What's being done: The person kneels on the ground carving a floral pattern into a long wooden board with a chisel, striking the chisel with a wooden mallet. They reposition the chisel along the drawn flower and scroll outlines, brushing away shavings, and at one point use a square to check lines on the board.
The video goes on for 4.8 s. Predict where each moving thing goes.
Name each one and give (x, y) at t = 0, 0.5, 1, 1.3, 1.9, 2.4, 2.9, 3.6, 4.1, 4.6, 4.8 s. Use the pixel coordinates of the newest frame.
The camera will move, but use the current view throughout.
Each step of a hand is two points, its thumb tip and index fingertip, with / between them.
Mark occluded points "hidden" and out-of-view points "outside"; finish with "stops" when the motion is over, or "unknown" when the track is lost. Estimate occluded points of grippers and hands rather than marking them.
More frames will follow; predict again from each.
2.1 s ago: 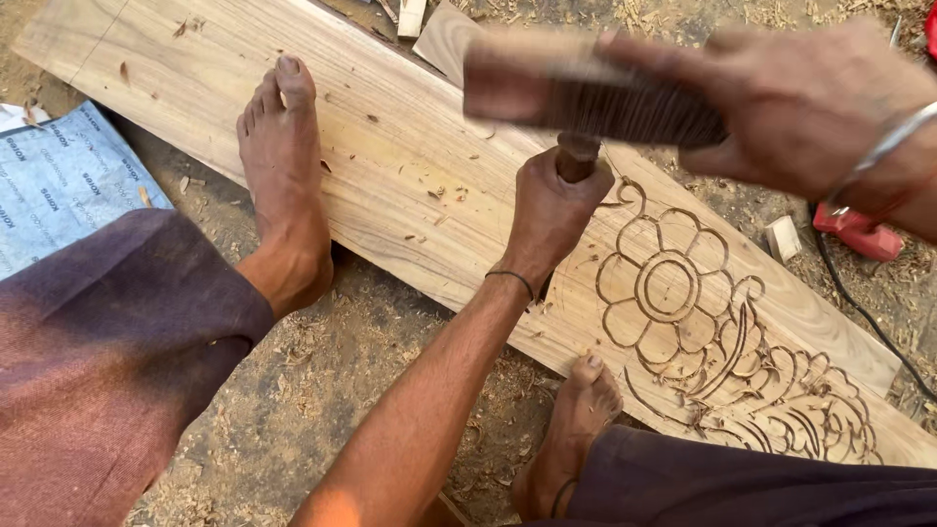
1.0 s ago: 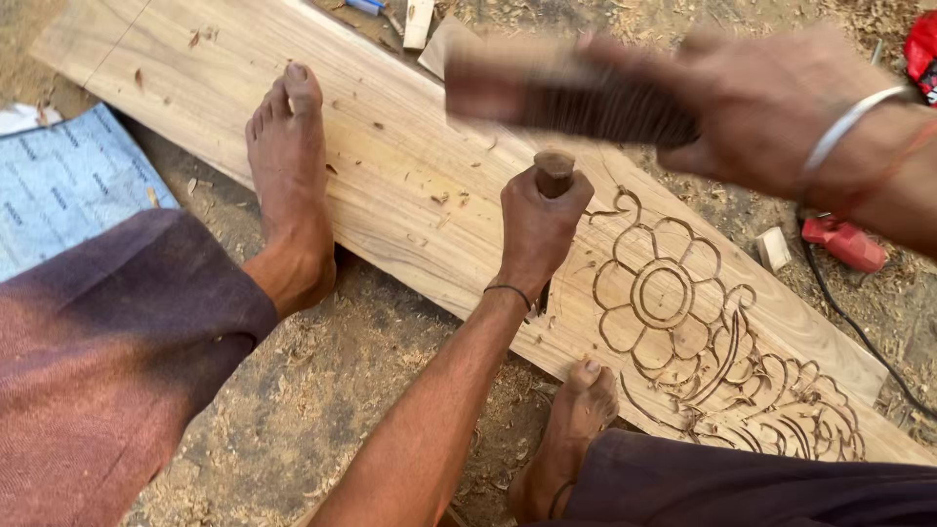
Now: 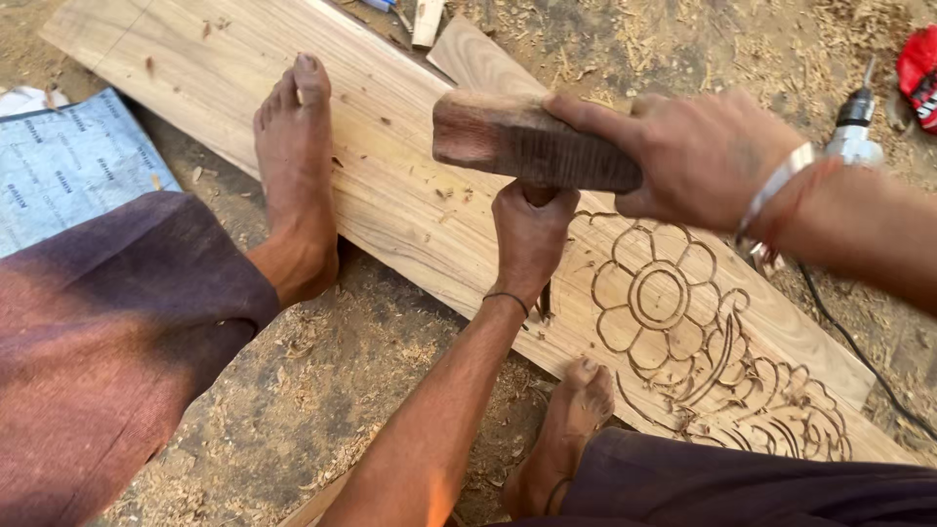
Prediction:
wooden-handled chisel: (539, 220) (529, 225) (530, 226) (527, 237) (561, 182) (647, 130) (666, 157) (744, 179) (757, 185) (771, 206) (763, 196)
dark wooden mallet: (564, 148) (580, 53) (604, 70) (614, 74) (683, 338) (655, 374) (657, 374) (688, 377) (896, 281) (892, 301) (873, 247)
left hand: (573, 182)/(566, 207) (557, 178)/(555, 202) (556, 183)/(544, 210) (547, 182)/(541, 201) (608, 142)/(579, 177) (704, 106)/(683, 116) (732, 147)/(701, 155) (783, 190)/(777, 171) (776, 204)/(778, 175) (774, 223)/(772, 203) (766, 217)/(765, 193)
right hand: (626, 176)/(587, 92) (628, 134)/(596, 35) (590, 118)/outside (620, 144)/outside (656, 349)/(714, 296) (624, 379)/(681, 354) (627, 382)/(681, 357) (664, 385)/(694, 365) (800, 254)/(861, 207) (808, 260)/(863, 210) (810, 262)/(865, 210)

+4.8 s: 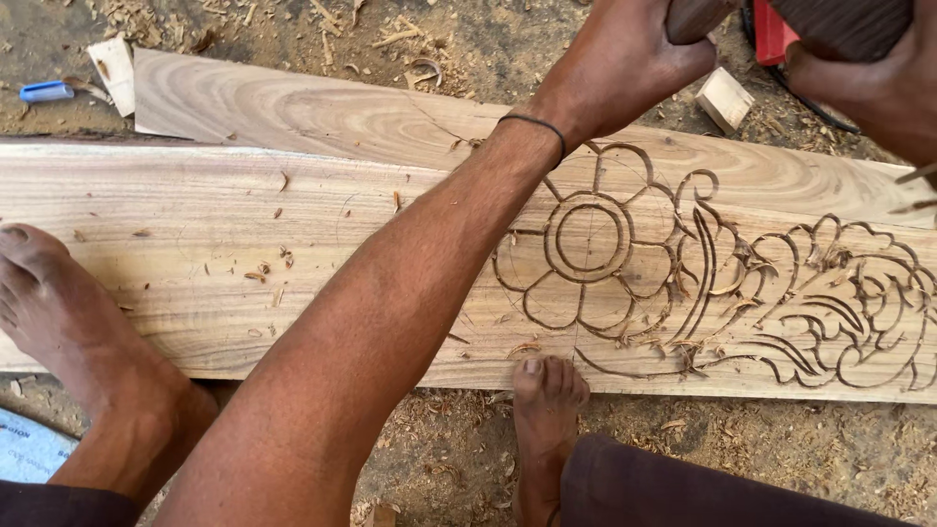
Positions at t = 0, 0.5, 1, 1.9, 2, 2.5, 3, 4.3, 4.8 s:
wooden-handled chisel: (685, 26) (697, 34) (682, 36) (682, 59) (680, 62) (693, 103) (693, 108) (680, 94) (644, 55)
dark wooden mallet: (857, 29) (886, 122) (819, 51) (890, 136) (810, 78) (851, 99) (866, 190) (880, 143) (793, 104)
left hand: (700, 53)/(689, 19) (709, 64)/(697, 28) (688, 73)/(678, 55) (682, 87)/(672, 80) (678, 94)/(672, 86) (677, 131)/(675, 124) (684, 136)/(674, 135) (663, 121)/(668, 110) (641, 80)/(642, 56)
right hand: (776, 90)/outside (779, 92)/outside (779, 90)/outside (792, 105)/(841, 14) (782, 117)/(830, 19) (796, 155)/(868, 21) (790, 179)/(873, 61) (794, 163)/(864, 104) (756, 153)/(838, 34)

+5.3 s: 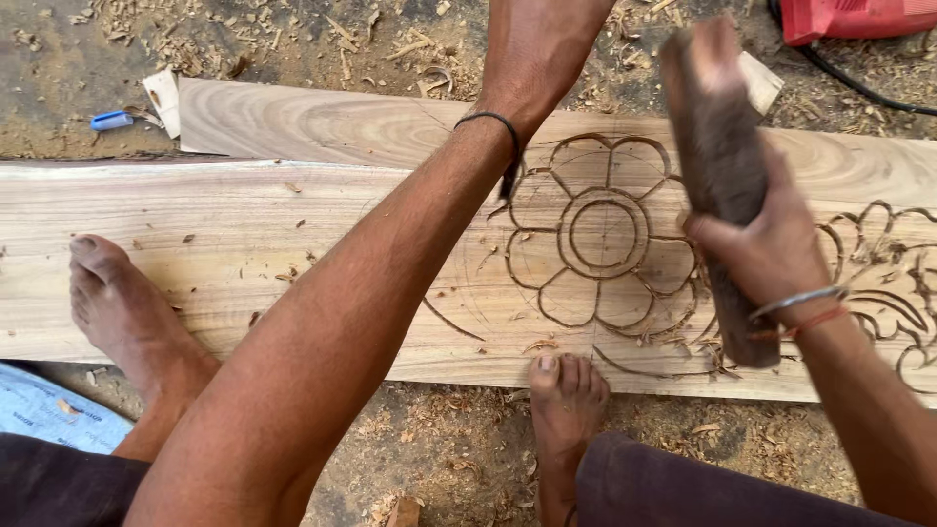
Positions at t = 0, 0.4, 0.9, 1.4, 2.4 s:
wooden-handled chisel: (523, 110) (520, 94) (405, 155) (409, 208) (443, 163)
dark wooden mallet: (723, 183) (676, 250) (684, 244) (687, 240) (525, 16)
left hand: outside/(589, 20) outside/(556, 23) (402, 114)/(361, 90) (424, 181)/(394, 163) (468, 126)/(434, 106)
right hand: (687, 227)/(746, 128) (648, 285)/(706, 209) (651, 273)/(696, 209) (656, 270)/(702, 206) (616, 81)/outside

